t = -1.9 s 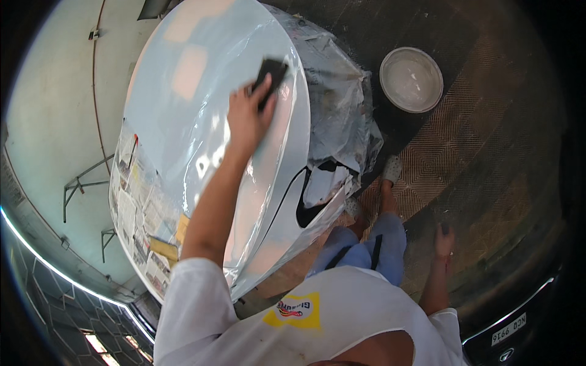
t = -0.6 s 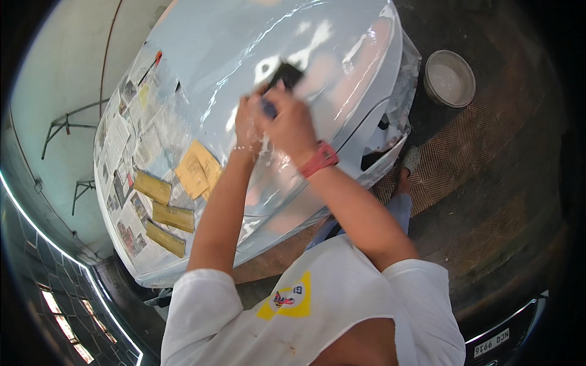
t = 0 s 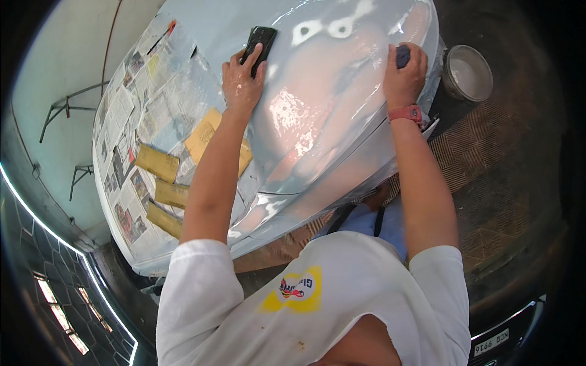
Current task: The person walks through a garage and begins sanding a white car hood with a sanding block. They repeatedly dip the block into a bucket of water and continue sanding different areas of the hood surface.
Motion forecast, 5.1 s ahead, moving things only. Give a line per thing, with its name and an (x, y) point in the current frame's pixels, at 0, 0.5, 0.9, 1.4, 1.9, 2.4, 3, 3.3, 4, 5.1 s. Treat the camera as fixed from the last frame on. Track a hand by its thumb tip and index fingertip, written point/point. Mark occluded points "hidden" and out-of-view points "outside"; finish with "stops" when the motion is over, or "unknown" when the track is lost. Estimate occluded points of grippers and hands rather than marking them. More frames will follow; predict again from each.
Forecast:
black sanding block: (254, 57) (247, 56) (274, 68) (308, 71) (331, 74) (357, 49) outside (391, 25) (392, 2) (302, 69)
small dark blue rag: (402, 57) (404, 59) (407, 61) (406, 61) (403, 62) (410, 80) (403, 80) (403, 81) (404, 82) (410, 79)
left hand: (263, 64)/(260, 45) (256, 66)/(252, 48) (281, 82)/(281, 61) (311, 88)/(316, 66) (333, 93)/(341, 72) (357, 65)/(366, 44) (377, 5)/outside (394, 42)/(399, 25) (393, 15)/(399, 0) (300, 86)/(308, 65)
right hand: (389, 48)/(401, 45) (391, 48)/(404, 45) (395, 51)/(408, 48) (396, 50)/(409, 47) (392, 52)/(407, 48) (400, 72)/(416, 67) (392, 75)/(409, 67) unknown

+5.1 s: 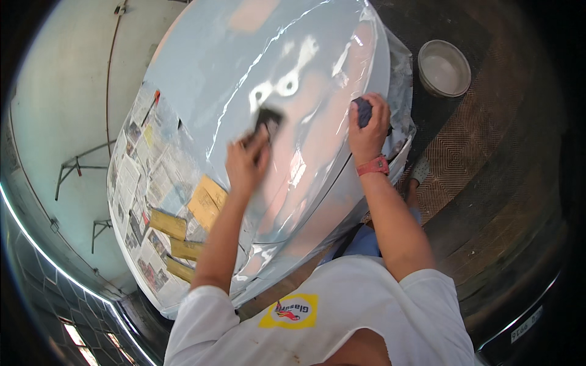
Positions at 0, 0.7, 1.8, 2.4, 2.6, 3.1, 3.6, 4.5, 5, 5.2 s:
black sanding block: (262, 133) (228, 126) (273, 127) (278, 102) (266, 107) (255, 128) (269, 115) (333, 39) (313, 59) (295, 98)
small dark blue rag: (363, 112) (367, 108) (224, 145) (373, 79) stops
left hand: (265, 148)/(265, 128) (240, 145)/(233, 128) (271, 138)/(262, 119) (285, 112)/(280, 94) (270, 115)/(265, 97) (263, 137)/(258, 117) (278, 120)/(273, 101) (337, 42)/(335, 25) (317, 69)/(315, 49) (297, 106)/(297, 86)
right hand: (353, 103)/(366, 95) (355, 103)/(367, 96) (222, 135)/(238, 134) (357, 74)/(377, 67) (356, 76)/(374, 69) (358, 77)/(374, 71) (359, 77)/(374, 71) (361, 80)/(371, 72) (361, 78)/(371, 69) (360, 75)/(371, 67)

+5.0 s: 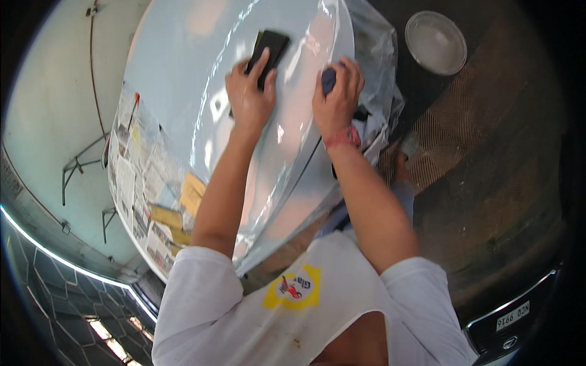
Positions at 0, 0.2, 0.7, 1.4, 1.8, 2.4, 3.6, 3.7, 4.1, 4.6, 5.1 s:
black sanding block: (263, 62) (250, 108) (239, 172) (195, 150) (222, 185) (269, 166) (256, 202) (252, 207) (259, 179) (271, 147) (295, 109)
small dark blue rag: (328, 81) (328, 80) (334, 73) (341, 57) (235, 159) (233, 241) (235, 229) (237, 235) (239, 235) (240, 236) (243, 240)
left hand: (269, 72)/(263, 51) (254, 114)/(249, 96) (244, 180)/(236, 166) (211, 156)/(200, 147) (212, 201)/(200, 184) (232, 231)/(223, 232) (241, 222)/(227, 225) (241, 228)/(228, 230) (243, 227)/(231, 228) (242, 229)/(231, 229) (244, 234)/(234, 234)
right hand: (318, 77)/(328, 67) (317, 74)/(327, 64) (319, 69)/(333, 60) (327, 55)/(343, 46) (204, 155)/(219, 130) (287, 169)/(263, 181) (269, 210)/(253, 221) (261, 219)/(246, 226) (271, 190)/(255, 199) (289, 158)/(265, 174) (302, 116)/(280, 127)

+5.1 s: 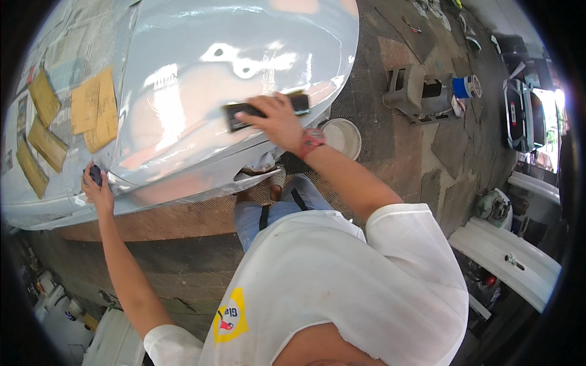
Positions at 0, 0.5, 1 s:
black sanding block: (266, 111) (308, 107) (262, 136)
right hand: (263, 118)/(246, 110) (309, 115)/(314, 97) (259, 147)/(263, 121)

